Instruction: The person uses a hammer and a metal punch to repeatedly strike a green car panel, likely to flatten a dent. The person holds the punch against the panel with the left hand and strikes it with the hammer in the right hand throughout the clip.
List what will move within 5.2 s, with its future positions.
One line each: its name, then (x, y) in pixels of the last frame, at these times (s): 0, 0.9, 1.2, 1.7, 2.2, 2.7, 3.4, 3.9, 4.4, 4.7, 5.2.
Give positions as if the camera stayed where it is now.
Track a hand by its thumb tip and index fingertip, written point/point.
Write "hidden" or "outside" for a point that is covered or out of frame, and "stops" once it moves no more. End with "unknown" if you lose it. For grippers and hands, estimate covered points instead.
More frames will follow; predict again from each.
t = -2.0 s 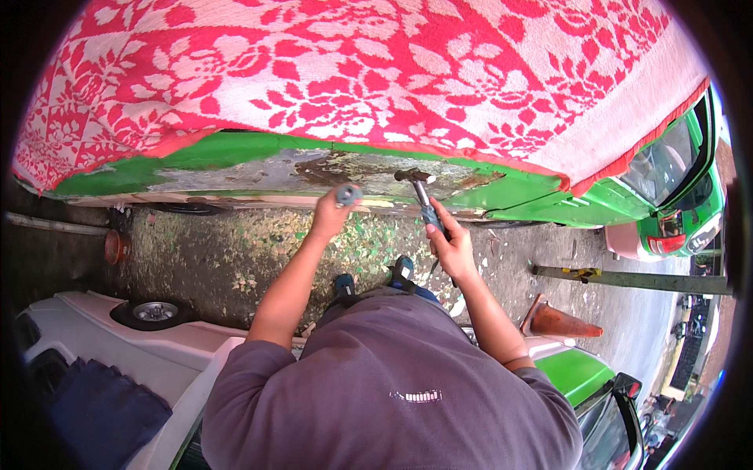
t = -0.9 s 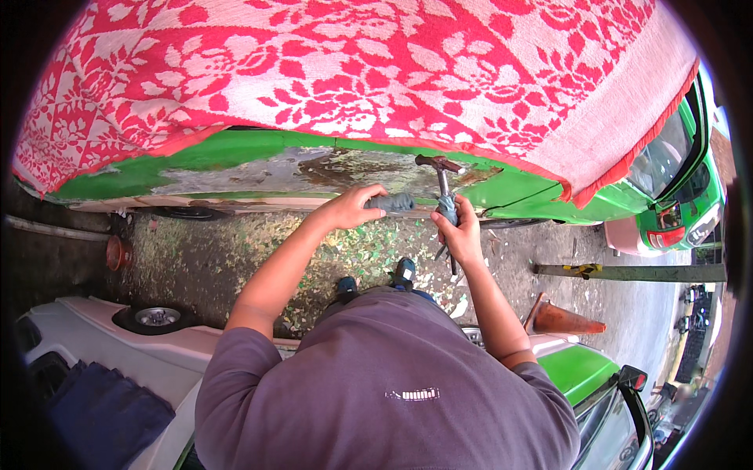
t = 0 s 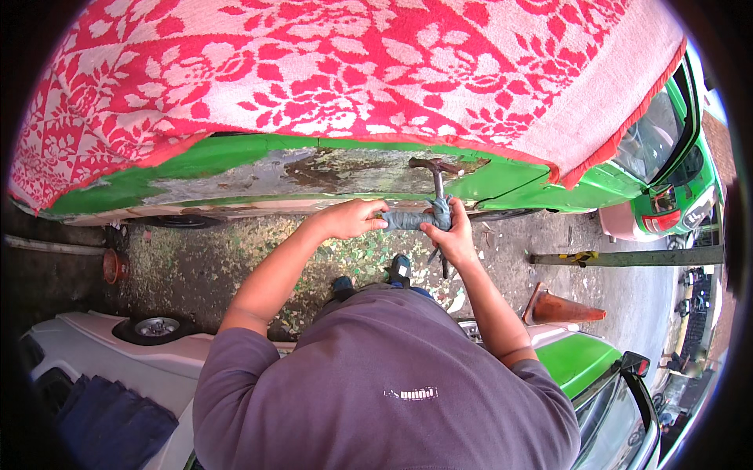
hammer with blue-wrapped handle: (441, 208) (437, 214) (442, 211) (442, 210) (430, 209) (422, 224) (430, 221) (440, 218) (441, 225) (414, 219) (376, 211)
metal punch with blue-wrapped grip: (401, 221) (399, 226) (397, 222) (378, 215) (351, 198) (339, 210) (316, 196) (337, 205) (331, 200) (342, 194) (352, 195)
left hand: (386, 226)/(387, 213) (387, 237)/(386, 218) (389, 237)/(387, 216) (363, 226)/(365, 212) (347, 215)/(355, 201) (337, 226)/(340, 202) (330, 203)/(327, 194) (347, 209)/(346, 196) (343, 205)/(341, 191) (349, 201)/(349, 188) (354, 203)/(356, 191)
right hand: (420, 226)/(438, 205) (415, 235)/(432, 216) (410, 231)/(432, 209) (426, 219)/(435, 210) (415, 220)/(423, 209) (410, 235)/(418, 223) (420, 232)/(425, 214) (434, 231)/(436, 214) (435, 242)/(439, 221) (413, 237)/(420, 211) (378, 227)/(382, 200)

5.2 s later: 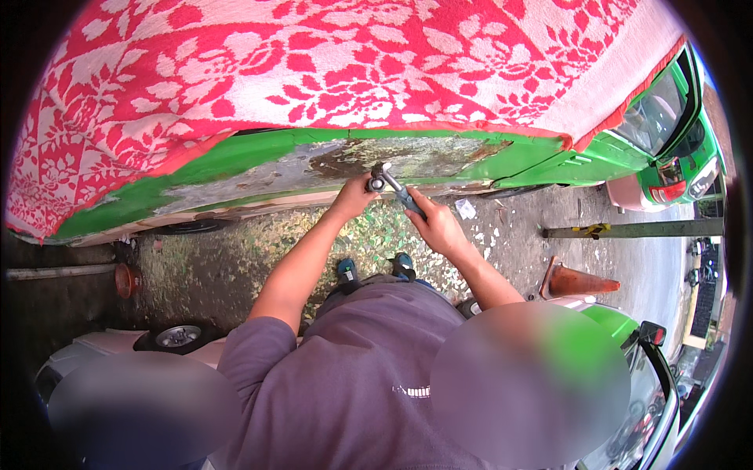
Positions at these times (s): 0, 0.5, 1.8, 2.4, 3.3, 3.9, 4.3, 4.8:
hammer with blue-wrapped handle: (406, 199) (410, 206) (440, 207) (440, 209) (419, 203) (395, 200) (417, 199) (422, 200)
metal punch with blue-wrapped grip: (374, 184) (369, 184) (342, 189) (341, 189) (354, 188) (365, 182) (348, 187) (347, 189)
left hand: (377, 192)/(378, 180) (375, 191)/(373, 176) (353, 195)/(343, 181) (354, 193)/(350, 182) (365, 194)/(364, 180) (373, 188)/(374, 178) (361, 192)/(361, 182) (360, 192)/(359, 182)
right hand: (409, 215)/(410, 187) (411, 224)/(414, 195) (439, 223)/(444, 200) (438, 225)/(441, 203) (419, 222)/(425, 198) (402, 218)/(397, 192) (418, 215)/(422, 187) (423, 217)/(426, 191)

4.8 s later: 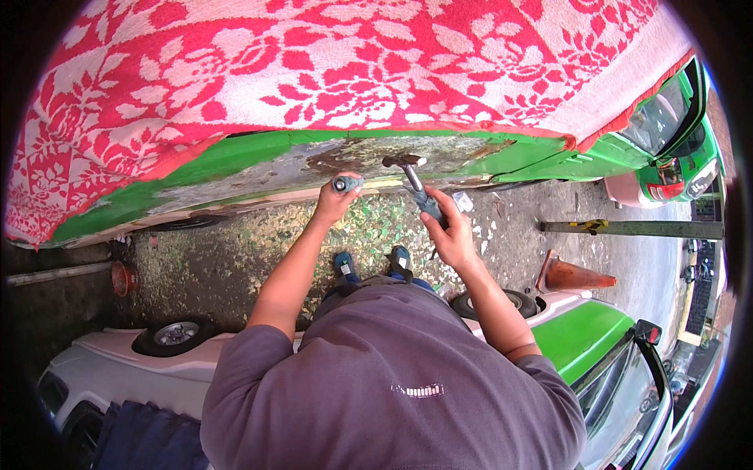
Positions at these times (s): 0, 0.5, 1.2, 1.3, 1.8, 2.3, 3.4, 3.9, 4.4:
hammer with blue-wrapped handle: (424, 200) (407, 196) (387, 198) (390, 197) (408, 198) (412, 199) (434, 195) (442, 201) (423, 198)
metal punch with blue-wrapped grip: (345, 184) (354, 179) (361, 183) (363, 183) (364, 177) (373, 179) (347, 181) (358, 178) (376, 176)
left hand: (358, 188)/(357, 177) (364, 187)/(365, 176) (368, 188)/(369, 179) (370, 188)/(371, 180) (371, 185)/(371, 176) (379, 184)/(378, 175) (359, 188)/(357, 175) (371, 187)/(369, 175) (383, 185)/(381, 169)
right hand: (424, 217)/(428, 190) (409, 213)/(412, 182) (399, 216)/(394, 188) (401, 215)/(397, 188) (409, 215)/(407, 188) (419, 216)/(418, 191) (435, 217)/(438, 191) (442, 224)/(446, 197) (434, 221)/(434, 191)

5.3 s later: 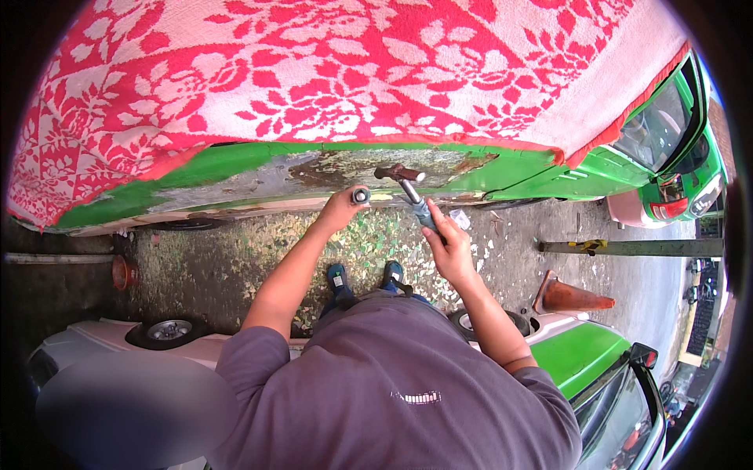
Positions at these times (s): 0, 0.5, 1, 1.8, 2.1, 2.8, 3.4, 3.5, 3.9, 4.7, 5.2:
hammer with blue-wrapped handle: (421, 208) (424, 209) (420, 211) (413, 221) (426, 214) (435, 215) (440, 212) (442, 211) (443, 212) (422, 215) (414, 220)
metal punch with blue-wrapped grip: (360, 196) (356, 192) (354, 202) (369, 192) (377, 189) (375, 188) (343, 185) (342, 189) (352, 203) (369, 191) (368, 194)
right hand: (424, 231)/(427, 199) (428, 231)/(432, 201) (425, 234)/(428, 203) (420, 240)/(420, 212) (429, 234)/(431, 207) (432, 232)/(436, 204) (442, 231)/(448, 202) (442, 233)/(448, 205) (444, 234)/(450, 207) (428, 236)/(429, 208) (426, 238)/(425, 210)

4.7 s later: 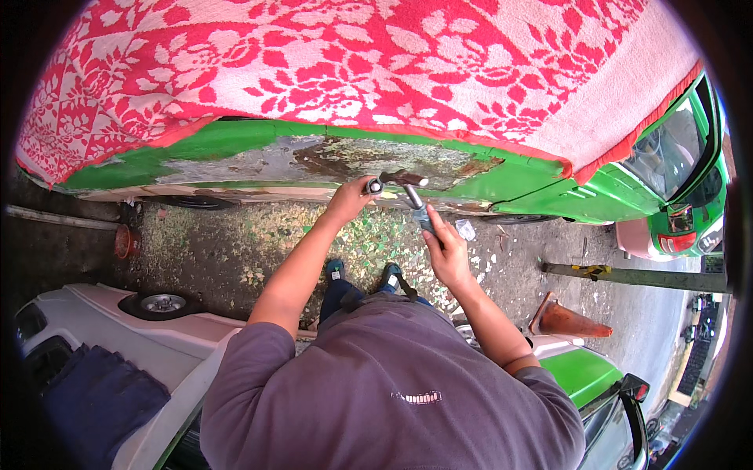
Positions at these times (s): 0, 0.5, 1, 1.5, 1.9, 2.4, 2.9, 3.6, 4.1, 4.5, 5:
hammer with blue-wrapped handle: (420, 213) (412, 217) (436, 224) (443, 218) (445, 217) (445, 218) (447, 218) (445, 218) (442, 243) (426, 233) (441, 237)
metal punch with blue-wrapped grip: (373, 186) (372, 189) (365, 204) (375, 217) (381, 220) (379, 217) (377, 216) (376, 215) (390, 204) (388, 197) (380, 206)
left hand: (379, 198)/(375, 179) (381, 197)/(379, 178) (363, 210)/(368, 192) (369, 221)/(379, 203) (375, 221)/(385, 205) (369, 221)/(384, 204) (367, 220)/(382, 202) (366, 219)/(381, 202) (380, 211)/(389, 194) (384, 206)/(389, 188) (374, 213)/(383, 196)
right hand: (424, 235)/(428, 206) (422, 237)/(424, 209) (436, 241)/(443, 214) (443, 240)/(450, 215) (444, 238)/(451, 213) (445, 239)/(452, 213) (446, 239)/(454, 213) (445, 240)/(452, 215) (437, 254)/(443, 230) (432, 251)/(435, 227) (439, 253)/(447, 229)

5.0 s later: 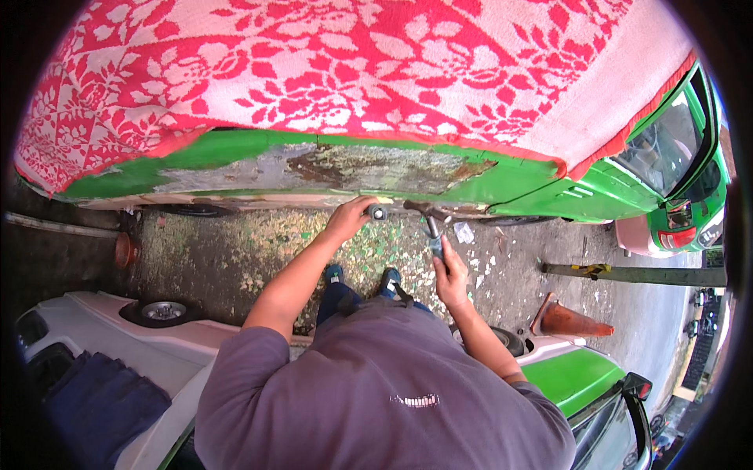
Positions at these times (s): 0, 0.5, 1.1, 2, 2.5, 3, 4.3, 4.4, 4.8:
hammer with blue-wrapped handle: (435, 241) (438, 235) (422, 238) (418, 227) (435, 223) (437, 219) (398, 225) (399, 220) (402, 228)
metal punch with blue-wrapped grip: (375, 211) (381, 220) (383, 208) (376, 194) (362, 213) (366, 219) (361, 202) (361, 201) (361, 195)
left hand: (369, 218)/(377, 201) (373, 225)/(383, 208) (376, 214)/(384, 196) (375, 205)/(375, 185) (356, 219)/(365, 200) (358, 223)/(370, 205) (358, 210)/(364, 190) (361, 209)/(363, 189) (367, 202)/(365, 183)
right hand: (433, 257)/(441, 233) (438, 251)/(444, 228) (426, 256)/(430, 231) (423, 244)/(424, 219) (435, 239)/(442, 214) (437, 239)/(445, 213) (411, 243)/(406, 216) (409, 240)/(405, 213) (408, 245)/(404, 219)

